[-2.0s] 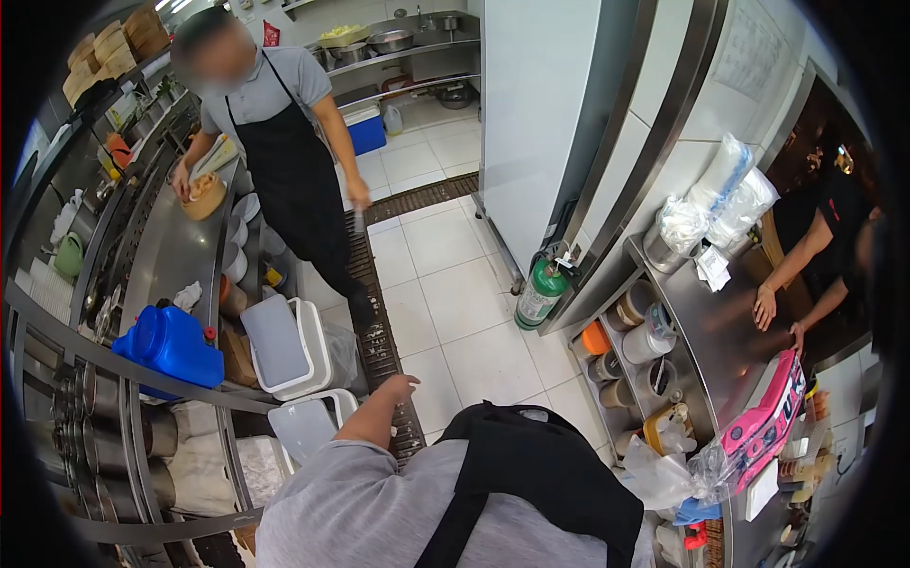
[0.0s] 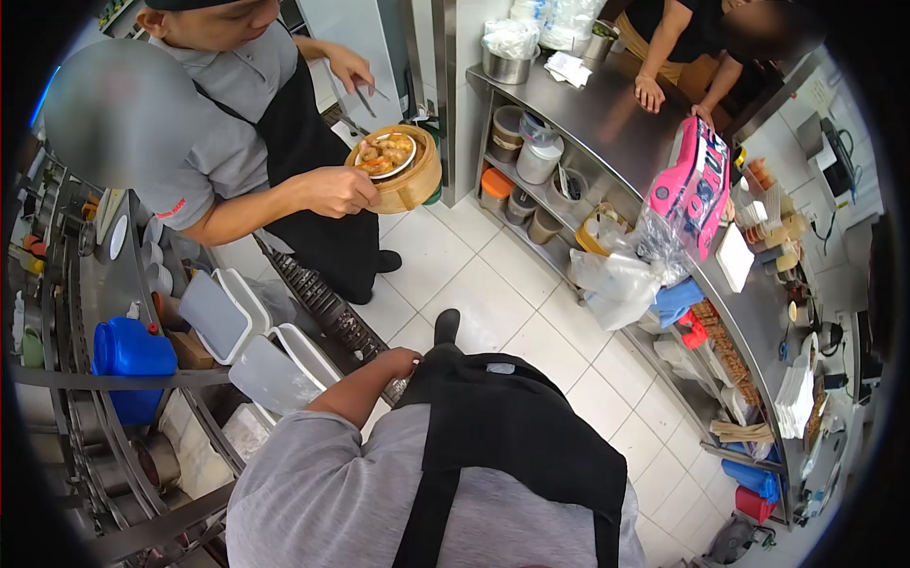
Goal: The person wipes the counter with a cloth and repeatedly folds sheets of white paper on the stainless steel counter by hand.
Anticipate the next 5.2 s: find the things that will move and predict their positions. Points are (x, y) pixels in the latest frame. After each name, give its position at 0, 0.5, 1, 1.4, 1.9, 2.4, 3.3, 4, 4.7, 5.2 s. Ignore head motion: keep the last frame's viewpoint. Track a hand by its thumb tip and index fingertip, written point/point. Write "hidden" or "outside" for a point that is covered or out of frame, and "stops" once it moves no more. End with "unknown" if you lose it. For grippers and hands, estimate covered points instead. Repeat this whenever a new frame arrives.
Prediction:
white paper sheet: (735, 257) (735, 257) (735, 257) (735, 257) (735, 257) (735, 257) (735, 257) (735, 257) (749, 255) (756, 251)
left hand: (413, 370)/(421, 361) (393, 342)/(402, 338) (416, 345)/(425, 344) (424, 324)/(431, 324) (457, 330)/(464, 329) (478, 350)/(481, 344) (729, 277)/(737, 271) (728, 266)/(725, 261) (741, 264)/(741, 261) (742, 264)/(745, 263)

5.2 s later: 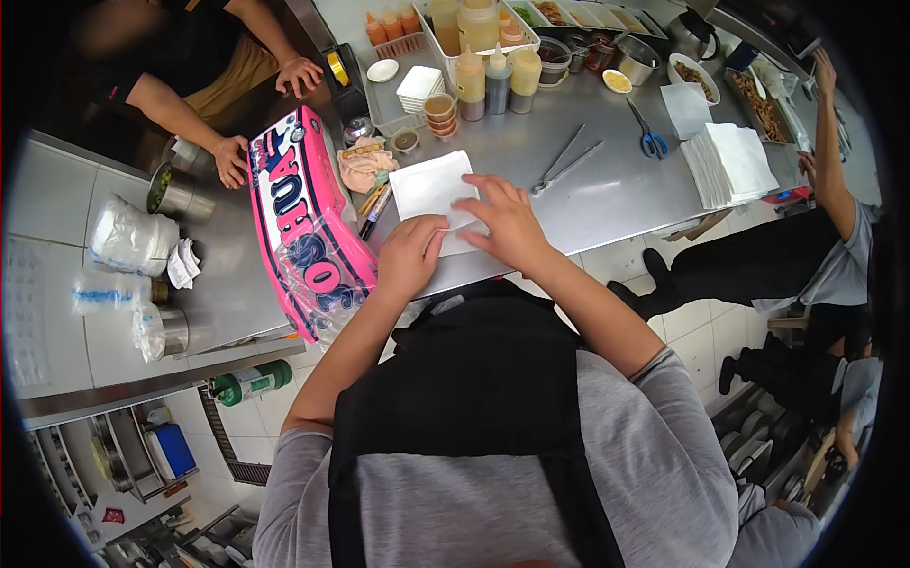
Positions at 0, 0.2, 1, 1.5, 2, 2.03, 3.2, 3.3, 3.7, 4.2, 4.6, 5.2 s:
metal tongs: (566, 160) (566, 160) (570, 158) (697, 172) (773, 309) (773, 315) hidden hidden hidden hidden hidden hidden
peach cleaning cloth: (365, 165) (365, 165) (365, 165) (365, 165) (365, 165) (365, 165) (335, 80) (432, 122) (634, 182) (597, 127) (493, 143) (659, 190)
white paper sheet: (434, 193) (453, 235) (515, 249) (557, 242) (580, 218) (581, 218) (578, 209) (578, 209) (573, 193) (541, 252) (556, 269) (540, 140)
left hand: (440, 234)/(444, 225) (415, 228)/(420, 211) (452, 237)/(450, 228) (493, 235)/(501, 202) (523, 215)/(524, 186) (523, 215)/(524, 185) (352, 104)/(345, 97) (477, 159)/(480, 141) (587, 242)/(593, 177) (525, 279)/(545, 258) (531, 291)/(550, 269) (550, 189)/(553, 165)
right hand: (470, 227)/(463, 198) (481, 222)/(475, 206) (567, 183)/(558, 164) (701, 184)/(712, 170) (792, 311)/(797, 303) (793, 316)/(798, 307) (604, 221)/(579, 213) (591, 197)/(547, 192) (665, 154)/(645, 131) (570, 120)/(582, 99) (503, 174)/(491, 155) (678, 194)/(680, 171)

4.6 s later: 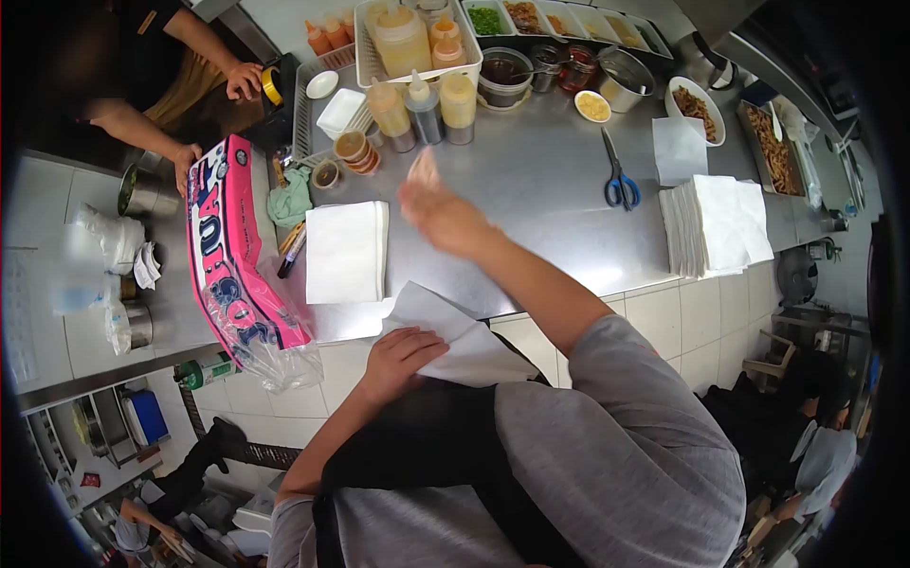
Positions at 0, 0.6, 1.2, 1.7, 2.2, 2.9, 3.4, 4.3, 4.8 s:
peach cleaning cloth: (424, 177) (614, 254) (637, 242) stops
white paper sheet: (455, 341) (430, 204) (496, 249) (486, 246) (490, 266) (488, 252) (483, 249) (487, 235) (487, 235)
left hand: (422, 361)/(441, 346) (440, 269)/(445, 243) (466, 294)/(497, 261) (421, 307)/(428, 275) (470, 247)/(471, 223) (417, 215)/(411, 199) (422, 251)/(412, 210) (370, 304)/(366, 282) (356, 297)/(362, 291)
right hand: (419, 223)/(409, 199) (626, 273)/(634, 246) (523, 267)/(522, 243) (519, 248)/(512, 222) (515, 257)/(518, 246) (552, 227)/(566, 194) (552, 222)/(561, 190) (462, 322)/(449, 295) (463, 318)/(454, 291)

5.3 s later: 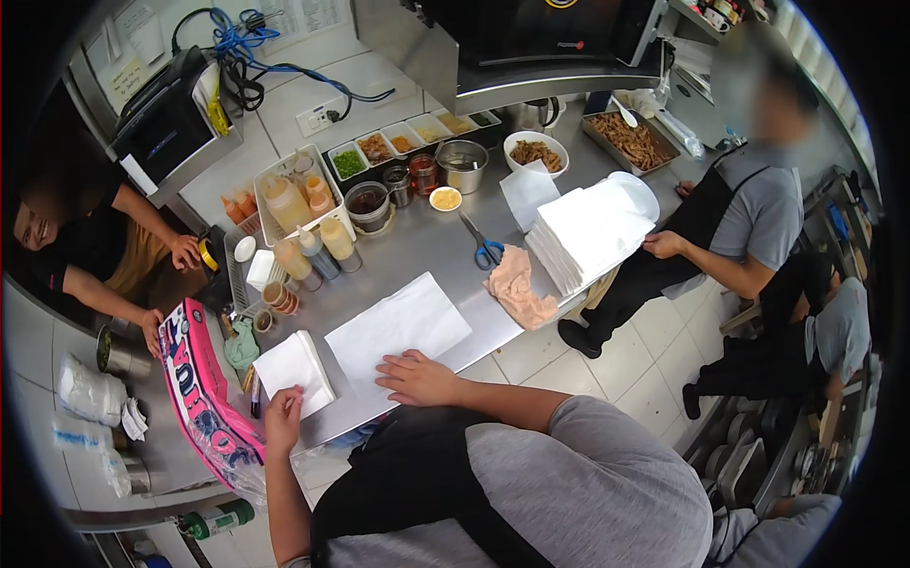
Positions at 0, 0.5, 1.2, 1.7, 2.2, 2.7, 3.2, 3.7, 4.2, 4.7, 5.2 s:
white paper sheet: (293, 373) (290, 375) (266, 474) (333, 443) (448, 295) (399, 333) (386, 337) stops
left hand: (299, 400)/(300, 398) (303, 405)/(302, 398) (259, 439)/(256, 430) (293, 442)/(291, 433) (335, 311)/(342, 307) (401, 366)/(393, 340) (347, 354)/(336, 339) (336, 362)/(318, 341) (343, 356)/(333, 335) (337, 337)/(334, 322) (333, 333)/(330, 331)
right hand: (392, 400)/(380, 381) (386, 399)/(372, 378) (285, 457)/(274, 447) (387, 403)/(383, 396) (485, 245)/(482, 234) (435, 356)/(407, 351) (426, 284)/(429, 275) (423, 295)/(427, 273) (425, 290)/(427, 270) (426, 290)/(425, 273) (426, 293)/(433, 278)

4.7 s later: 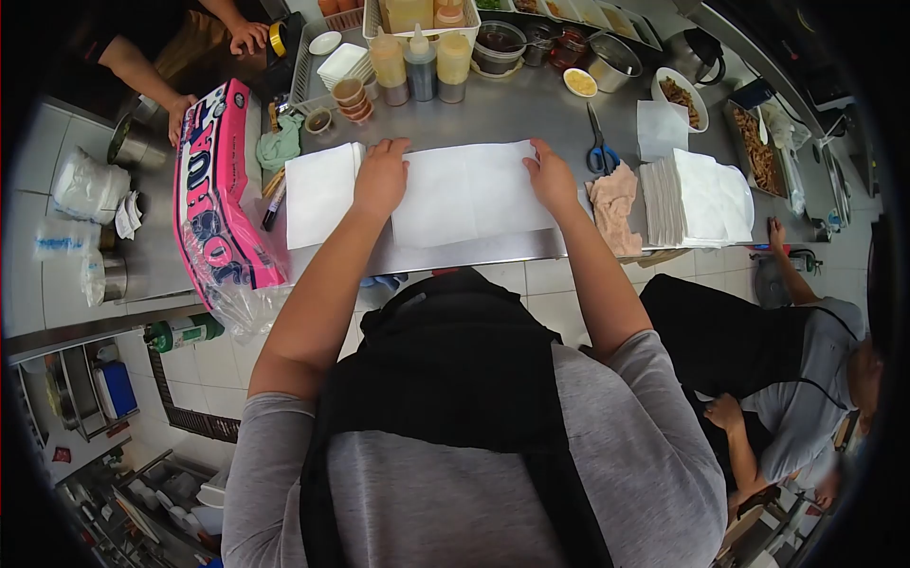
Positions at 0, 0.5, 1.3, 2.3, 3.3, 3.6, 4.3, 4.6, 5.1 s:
white paper sheet: (320, 193) (320, 193) (320, 193) (320, 193) (403, 267) (467, 221) (463, 192) (464, 193) (456, 190)
left hand: (404, 166)/(407, 147) (401, 159)/(399, 155) (376, 186)/(369, 178) (333, 235)/(335, 229) (382, 231)/(378, 229) (417, 241)/(414, 212) (402, 179)/(388, 159) (403, 177)/(389, 157) (354, 236)/(349, 220)
right hand: (525, 159)/(532, 141) (523, 163)/(537, 151) (497, 183)/(500, 150) (428, 239)/(419, 206) (434, 251)/(432, 177) (503, 187)/(501, 185) (524, 186)/(541, 160) (526, 184)/(541, 160) (474, 217)/(477, 186)

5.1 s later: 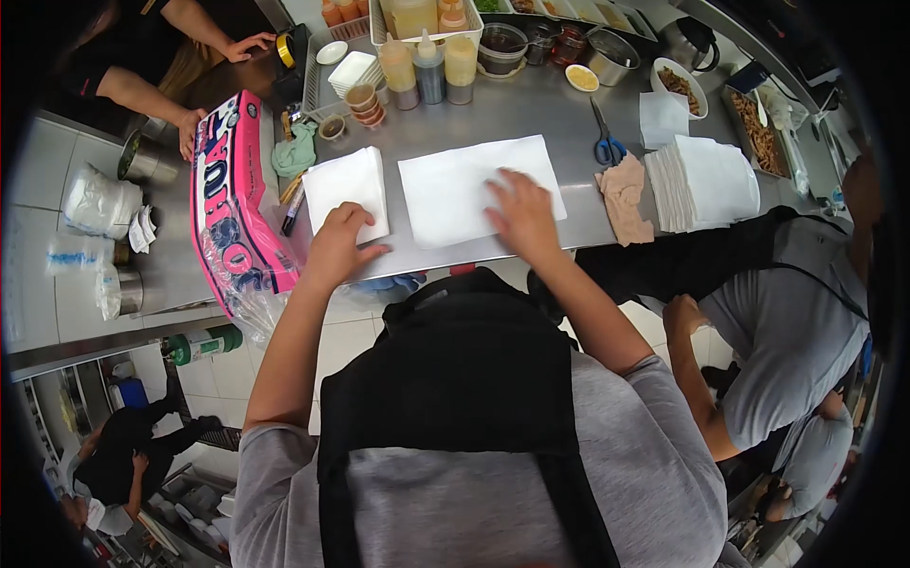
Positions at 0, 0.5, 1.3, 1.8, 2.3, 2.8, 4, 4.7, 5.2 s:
white paper sheet: (346, 192) (346, 192) (431, 247) (476, 186) (476, 188) (479, 188) (479, 188) hidden hidden
white paper sheet: hidden hidden (343, 194) (343, 194) (343, 194) (343, 194) (344, 197) (477, 175) (479, 187)
left hand: (375, 236)/(369, 220) (362, 239)/(360, 227) (410, 242)/(407, 226) (413, 186)/(400, 170) (412, 187)/(397, 161) (381, 238)/(373, 221) (350, 224)/(350, 220) (386, 171)/(381, 147) (409, 191)/(402, 164)
right hand: (491, 212)/(492, 181) (451, 245)/(444, 214) (466, 234)/(466, 222) (528, 156)/(544, 138) (525, 157)/(542, 137) (463, 235)/(456, 200) (449, 253)/(443, 216) (544, 133)/(544, 118) (534, 170)/(544, 146)

